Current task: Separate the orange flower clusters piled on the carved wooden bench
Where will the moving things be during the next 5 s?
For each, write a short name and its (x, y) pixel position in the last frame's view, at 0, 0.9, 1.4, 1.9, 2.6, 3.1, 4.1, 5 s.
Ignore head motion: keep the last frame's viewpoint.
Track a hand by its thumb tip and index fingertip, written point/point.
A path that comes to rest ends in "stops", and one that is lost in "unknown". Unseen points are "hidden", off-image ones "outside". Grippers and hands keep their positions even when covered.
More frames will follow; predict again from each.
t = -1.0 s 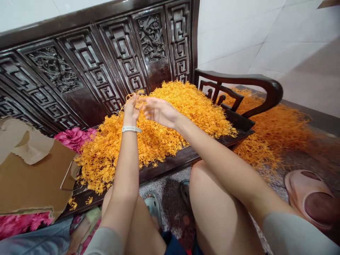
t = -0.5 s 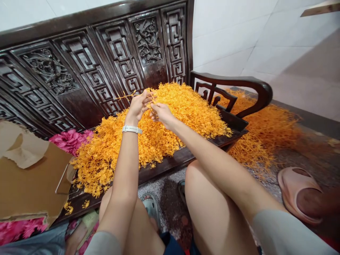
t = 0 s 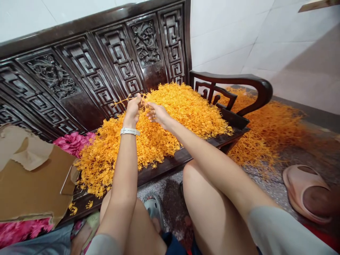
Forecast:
branched orange plastic flower stem: (130, 99) (126, 100) (126, 101) (118, 106) (130, 100) (113, 99) (109, 80) (129, 103)
left hand: (140, 88)/(142, 101) (142, 92)/(144, 101) (145, 96)/(143, 103) (134, 98)/(131, 104) (151, 98)/(143, 99) (122, 99)/(121, 96) (134, 89)/(130, 99) (143, 100)/(149, 102)

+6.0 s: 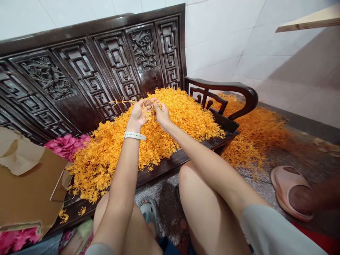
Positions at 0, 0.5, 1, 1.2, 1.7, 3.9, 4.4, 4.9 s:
branched orange plastic flower stem: (131, 101) (119, 111) (95, 122) (95, 117) (108, 103) hidden hidden (78, 94)
left hand: (147, 100)/(155, 97) (133, 104)/(133, 99) (104, 108)/(103, 111) (103, 104)/(103, 105) (120, 94)/(124, 91) unknown
right hand: (154, 102)/(155, 107) (139, 111)/(138, 115) (127, 112)/(121, 114) (144, 106)/(149, 98) (139, 101)/(144, 100) unknown

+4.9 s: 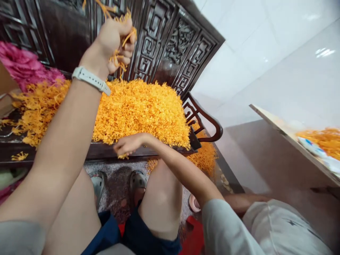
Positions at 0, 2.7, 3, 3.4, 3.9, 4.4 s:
branched orange plastic flower stem: (118, 25) (125, 82) (117, 76) (135, 98) (150, 110) (158, 116)
left hand: (132, 18)/(132, 40) (133, 92)/(135, 95) (135, 89)/(135, 93) (146, 109)/(141, 111) (157, 119)/(145, 119) (166, 112)/(160, 119)
right hand: (122, 157)/(126, 156) (159, 96)/(158, 105) unknown

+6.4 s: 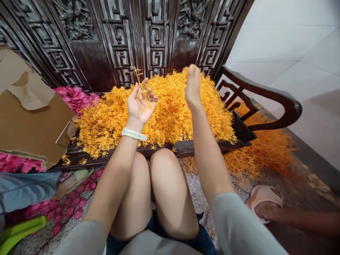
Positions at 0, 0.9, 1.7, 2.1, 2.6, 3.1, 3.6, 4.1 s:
branched orange plastic flower stem: (141, 86) (161, 108) (162, 108) (160, 107) (161, 106) (159, 105) (156, 105) (207, 159)
left hand: (136, 79)/(147, 80) (164, 102)/(170, 103) (181, 111)/(182, 114) (182, 112)/(182, 115) (182, 114)/(184, 117) (179, 111)/(177, 114) (176, 106)/(173, 109) (228, 158)/(223, 152)

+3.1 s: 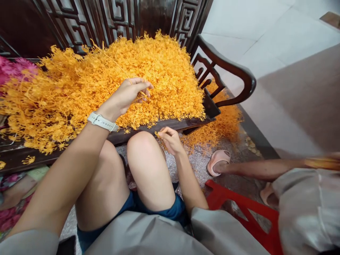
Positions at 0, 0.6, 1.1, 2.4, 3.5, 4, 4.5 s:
branched orange plastic flower stem: (125, 76) (121, 76) (181, 136) hidden hidden hidden hidden
left hand: (151, 85)/(150, 89) (148, 78)/(145, 82) (199, 134)/(196, 128) (175, 143)/(174, 140) unknown
right hand: (158, 135)/(162, 137) (174, 130)/(173, 128) (190, 135)/(188, 133) (187, 153)/(185, 154) (168, 146)/(169, 147) (184, 145)/(182, 145) (163, 158)/(164, 158)

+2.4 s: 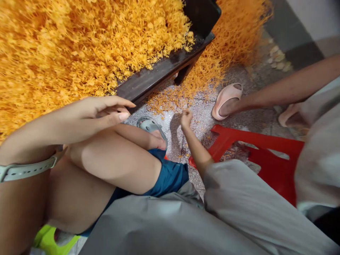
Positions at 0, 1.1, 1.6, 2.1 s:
right hand: (183, 108)/(182, 110) (160, 108)/(162, 108) (177, 100)/(175, 100) (159, 123)/(159, 123)

